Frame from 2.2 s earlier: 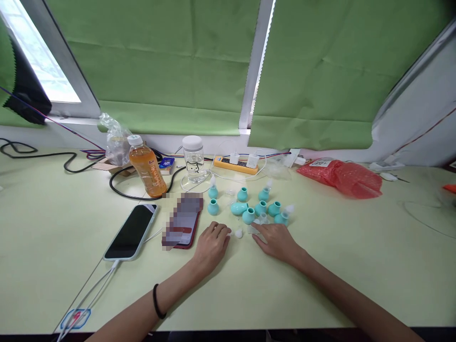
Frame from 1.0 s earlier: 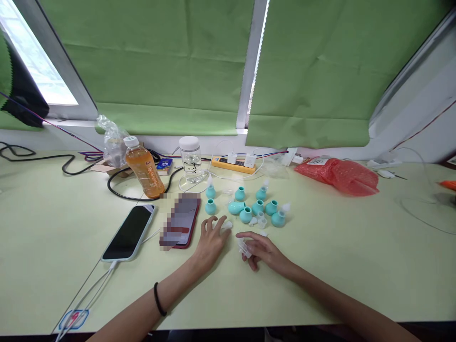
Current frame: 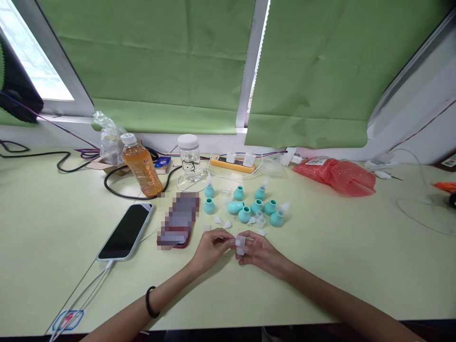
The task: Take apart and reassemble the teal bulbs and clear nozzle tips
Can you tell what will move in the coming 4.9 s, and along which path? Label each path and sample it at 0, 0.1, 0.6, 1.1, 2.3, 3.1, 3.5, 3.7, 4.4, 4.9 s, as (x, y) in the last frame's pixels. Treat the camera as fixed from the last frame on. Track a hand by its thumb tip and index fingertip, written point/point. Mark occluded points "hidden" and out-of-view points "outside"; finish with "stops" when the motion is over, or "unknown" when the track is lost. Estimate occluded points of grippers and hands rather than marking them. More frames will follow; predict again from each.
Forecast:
teal bulb: (244, 215) (244, 215) (244, 215) (244, 215) (244, 215) (257, 237) (259, 248) (257, 250) (253, 251) (257, 255)
clear nozzle connector: (240, 245) (240, 245) (239, 247) (242, 244) (233, 243) (232, 238) (238, 242) (239, 246) (238, 251) (241, 255)
left hand: (236, 241)/(238, 244) (237, 242)/(238, 245) (235, 243)/(236, 245) (234, 252)/(244, 242) (234, 248)/(236, 237) (233, 243)/(227, 227) (236, 244)/(238, 238) (238, 247)/(240, 242) (238, 256)/(242, 248) (241, 262)/(247, 251)
right hand: (245, 249)/(240, 238) (245, 249)/(240, 238) (244, 252)/(241, 242) (246, 247)/(243, 240) (248, 231)/(244, 213) (257, 249)/(253, 240) (253, 255)/(251, 241) (248, 254)/(248, 243) (244, 264)/(247, 248) (246, 262)/(244, 252)

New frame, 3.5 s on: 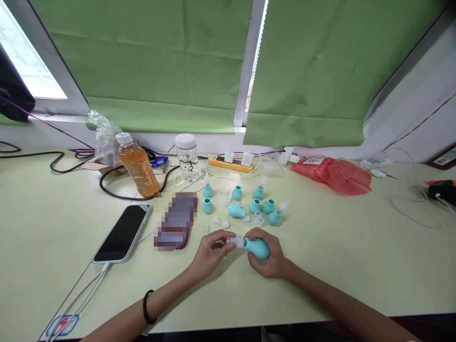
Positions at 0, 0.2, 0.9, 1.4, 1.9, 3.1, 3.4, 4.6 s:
teal bulb: (257, 248) (256, 250) (252, 251) (256, 256) (259, 263) (256, 246) (256, 245) (256, 251)
clear nozzle connector: (237, 242) (237, 246) (237, 252) (240, 256) (244, 260) (241, 242) (240, 240) (238, 243)
translucent white nozzle tip: (225, 225) (225, 225) (225, 225) (225, 225) (225, 225) (223, 230) (222, 231) (231, 241)
left hand: (234, 245)/(237, 238) (236, 248)/(238, 242) (236, 257)/(240, 248) (239, 262)/(246, 252) (240, 268)/(247, 255) (223, 234)/(227, 233) (222, 235)/(223, 230) (231, 242)/(234, 240)
right hand: (252, 255)/(250, 241) (247, 254)/(247, 244) (243, 264)/(245, 248) (244, 263)/(243, 253) (246, 257)/(242, 254) (247, 250)/(246, 241) (248, 248)/(245, 239) (246, 254)/(240, 240)

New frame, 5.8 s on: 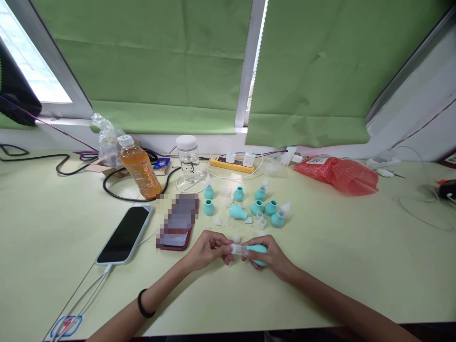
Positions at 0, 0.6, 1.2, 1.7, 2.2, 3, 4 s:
teal bulb: (257, 254) (256, 254) (220, 193) (216, 200) stops
clear nozzle connector: (241, 251) (242, 247) (219, 183) (218, 188) (216, 194) stops
translucent white nozzle tip: (234, 249) (232, 241) (219, 177) (218, 183) (216, 189) stops
left hand: (234, 248)/(235, 253) (237, 246)/(239, 238) (223, 181)/(221, 181) (217, 180)/(215, 174) (225, 247)/(234, 237) (214, 239)/(227, 229) (215, 233)/(222, 233)
right hand: (246, 254)/(239, 249) (247, 249)/(242, 244) (251, 249)/(247, 248) (247, 249)/(243, 242) (245, 253)/(237, 235) (245, 256)/(234, 247) (244, 258)/(234, 247)

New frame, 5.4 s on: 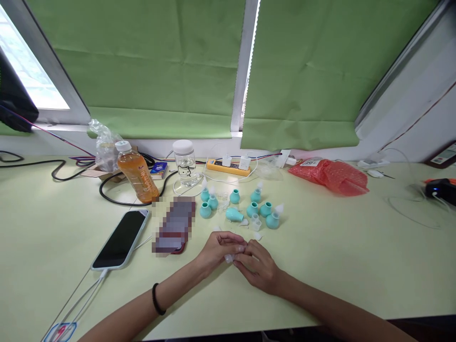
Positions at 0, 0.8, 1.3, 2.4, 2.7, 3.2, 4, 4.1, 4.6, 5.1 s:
clear nozzle connector: (229, 257) (257, 228) (260, 232) (240, 245) (243, 250) (242, 248) (242, 249) (242, 248) (240, 248) (238, 258)
left hand: (244, 249)/(244, 243) (272, 220)/(266, 214) (257, 225)/(252, 224) (234, 246)/(231, 244) (236, 250)/(237, 252) (235, 249)/(233, 247) (231, 255)/(240, 249) (230, 255)/(238, 247) (233, 252)/(230, 242) (244, 264)/(242, 259)
right hand: (239, 261)/(236, 262) (259, 231)/(259, 228) (258, 235)/(260, 233) (239, 254)/(237, 246) (240, 255)/(239, 248) (239, 257)/(238, 247) (240, 257)/(240, 251) (241, 256)/(241, 250) (240, 257)/(237, 247) (238, 268)/(231, 254)

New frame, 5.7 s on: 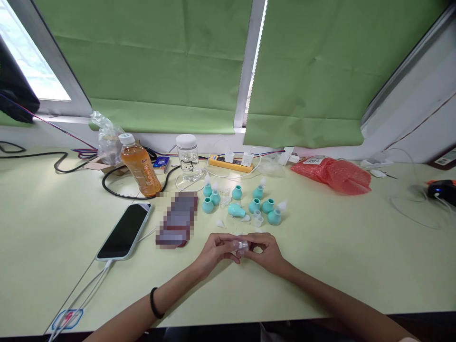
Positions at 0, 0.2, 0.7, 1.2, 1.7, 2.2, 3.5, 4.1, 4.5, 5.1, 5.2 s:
teal bulb: (237, 210) (237, 210) (237, 210) (237, 210) (233, 208) (249, 230) (254, 243) (252, 243) (239, 245) (214, 231) (212, 235)
clear nozzle connector: (242, 247) (241, 246) (241, 247) (228, 232) (223, 227) (225, 226) (237, 239) (236, 243) (227, 230) (215, 220) (210, 221)
left hand: (240, 244)/(248, 242) (239, 240)/(247, 244) (240, 242)/(249, 243) (226, 227)/(234, 229) (226, 227)/(231, 223) (228, 228)/(223, 220) (238, 242)/(237, 236) (239, 248)/(241, 244) (229, 232)/(230, 230) (220, 221)/(221, 215) (214, 219)/(215, 214)
right hand: (239, 254)/(234, 239) (239, 254)/(234, 240) (239, 255)/(234, 240) (244, 220)/(241, 209) (234, 214)/(229, 201) (249, 239)/(253, 223) (247, 246)/(244, 237) (242, 257)/(241, 244) (243, 250)/(242, 235) (225, 208)/(221, 207) (223, 211)/(220, 209)

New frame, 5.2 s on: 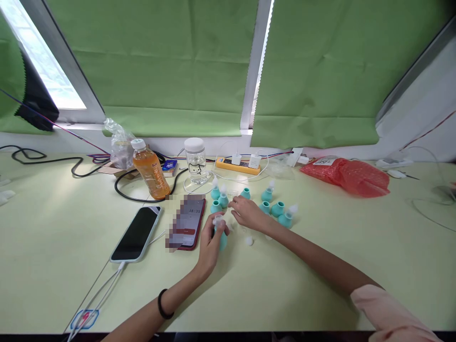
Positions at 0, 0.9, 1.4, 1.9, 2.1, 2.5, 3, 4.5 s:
teal bulb: (222, 239) (229, 247) (230, 250) (228, 248) (229, 250) (278, 190) (288, 199) (288, 199)
clear nozzle connector: (219, 224) (241, 241) (241, 242) (241, 242) (240, 239) (298, 179) (292, 192) (292, 192)
translucent white nozzle tip: (230, 210) (249, 239) (248, 239) (247, 240) (247, 236) (309, 175) (295, 187) (295, 187)
round white nozzle piece: (249, 240) (249, 240) (249, 240) (249, 240) (249, 240) (249, 240) hidden (239, 230)
left hand: (224, 222)/(225, 217) (245, 246)/(244, 240) (242, 247)/(243, 238) (240, 248)/(243, 239) (240, 246)/(243, 236) (240, 244)/(244, 222) (245, 254)/(256, 239) (238, 238)/(239, 224)
right hand: (233, 214)/(229, 212) (256, 240)/(250, 242) (253, 243)/(247, 243) (252, 245)/(248, 242) (250, 240)/(244, 239) (314, 170)/(311, 180) (294, 186)/(300, 192) (239, 225)/(237, 222)

